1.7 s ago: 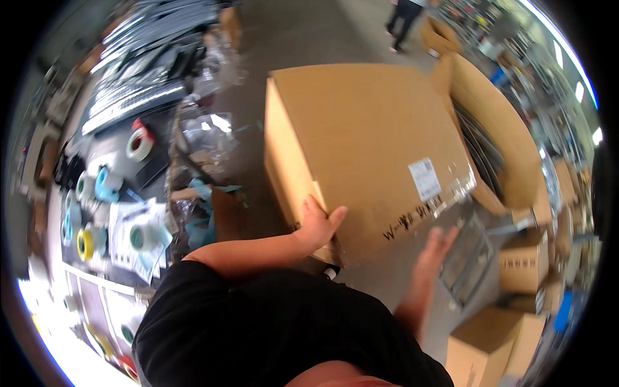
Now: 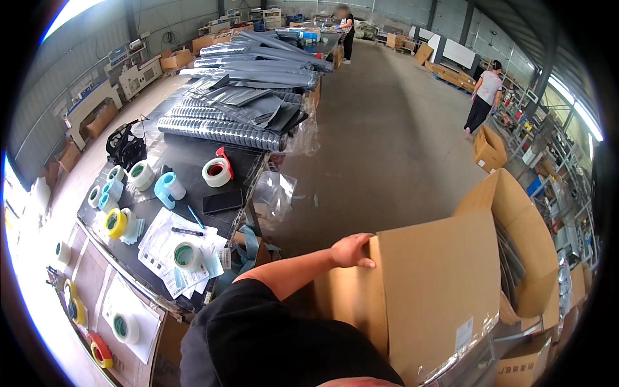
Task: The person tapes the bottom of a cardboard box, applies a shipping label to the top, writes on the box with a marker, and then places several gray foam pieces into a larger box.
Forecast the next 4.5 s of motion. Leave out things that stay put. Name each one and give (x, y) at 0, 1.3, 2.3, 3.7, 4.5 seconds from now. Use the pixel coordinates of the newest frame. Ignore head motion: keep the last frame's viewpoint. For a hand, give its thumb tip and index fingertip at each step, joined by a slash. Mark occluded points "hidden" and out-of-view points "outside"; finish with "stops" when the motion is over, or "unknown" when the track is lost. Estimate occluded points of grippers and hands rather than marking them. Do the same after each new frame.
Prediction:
empty cardboard box: (421, 295) (418, 291) (428, 283) (442, 331) (502, 340)
left hand: (373, 268)/(373, 236) (397, 265)/(399, 236) (363, 223)/(368, 212) (429, 338)/(436, 326) (486, 318)/(499, 302)
right hand: (431, 359)/(463, 360) (431, 314)/(471, 311) (463, 261)/(483, 252) outside (453, 374)/outside

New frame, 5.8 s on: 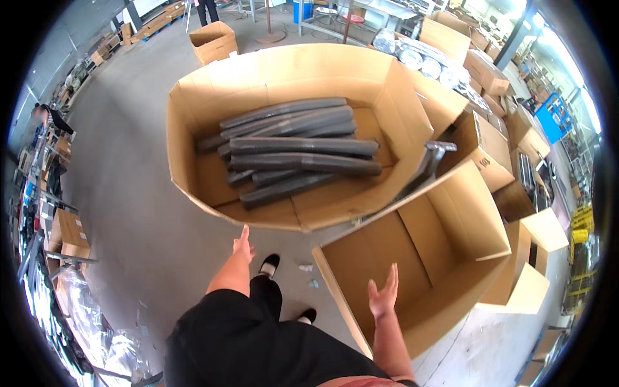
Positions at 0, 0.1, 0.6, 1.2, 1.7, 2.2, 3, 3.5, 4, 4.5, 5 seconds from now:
empty cardboard box: (411, 261) (411, 261) (411, 261) (411, 261) (411, 261) (411, 261) (411, 261) (411, 261) (411, 261) (420, 292) (394, 313)
large cardboard box of gray foam rolls: (290, 140) (290, 140) (283, 129) (296, 118) (296, 112) (300, 111) (310, 105) (312, 105) (314, 109) (310, 109) (305, 104)
metal cart with T-handle: (426, 169) (426, 169) (426, 169) (426, 169) (426, 169) (426, 169) (426, 169) (426, 169) (393, 183) (362, 230) (298, 293)
left hand: (245, 227)/(244, 237) (246, 217)/(249, 226) (251, 225)/(254, 225) (240, 195)/(243, 197) (235, 164)/(237, 167) (228, 124)/(231, 129) (223, 95)/(226, 99) (238, 125)/(247, 138) (270, 124)/(276, 132) (281, 115)/(287, 129) (292, 137)/(291, 156)
right hand: (371, 285)/(394, 267) (370, 238)/(394, 222) (363, 199)/(368, 203) (375, 204)/(375, 207) (368, 176)/(368, 177) (352, 153)/(348, 159) (326, 136)/(328, 143) (423, 155)/(432, 169) (414, 153)/(425, 161) (370, 225)/(382, 230) (282, 316)/(285, 318)

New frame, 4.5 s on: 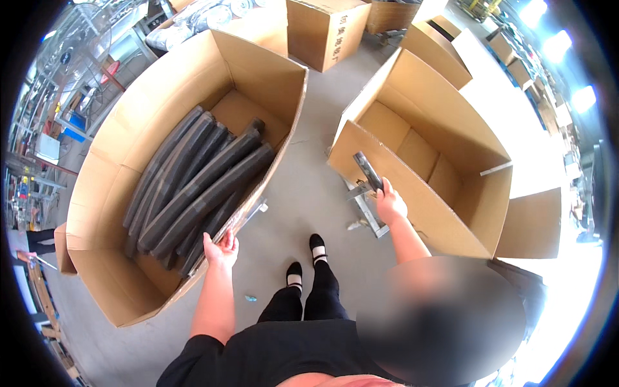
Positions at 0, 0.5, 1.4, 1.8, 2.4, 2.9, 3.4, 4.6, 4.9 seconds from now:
empty cardboard box: (426, 155) (435, 194) (379, 324) (343, 368) outside outside outside outside outside
large cardboard box of gray foam rolls: (189, 179) (184, 184) (162, 178) stops
metal cart with T-handle: (368, 193) (403, 283) outside outside outside outside outside outside outside
left hand: (204, 233)/(224, 231) (250, 239)/(267, 244) (369, 373)/(367, 371) outside outside outside outside outside outside
right hand: (379, 192)/(385, 180) (420, 293)/(421, 290) outside outside outside outside outside outside outside

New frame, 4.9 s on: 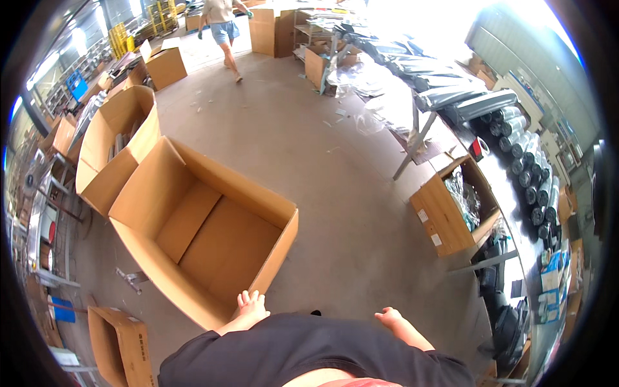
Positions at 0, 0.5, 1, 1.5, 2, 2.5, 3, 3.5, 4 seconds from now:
empty cardboard box: (205, 232) (225, 209) (229, 172) (215, 106) hidden hidden hidden hidden hidden
metal cart with T-handle: (133, 279) (271, 185) (268, 150) (274, 121) hidden hidden hidden hidden hidden
left hand: (268, 313)/(262, 295) (317, 249)/(308, 236) (292, 188)/(280, 180) (290, 94)/(286, 87) (309, 4)/outside unknown
right hand: (375, 315)/(384, 310) (403, 287)/(404, 292) (387, 196)/(388, 199) (370, 169)/(374, 175) (328, 127)/(332, 133) (313, 127)/(316, 134) (294, 101)/(295, 107) (292, 73)/(294, 77) (301, 49)/(303, 53)

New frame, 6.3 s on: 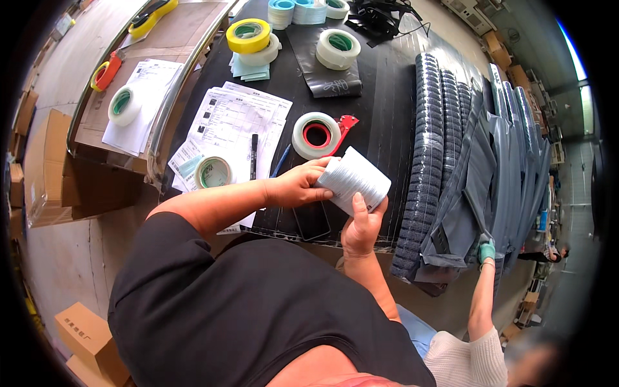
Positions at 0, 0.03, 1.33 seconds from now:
left hand: (329, 198)/(341, 188) (329, 198)/(342, 188) (332, 184)/(345, 175)

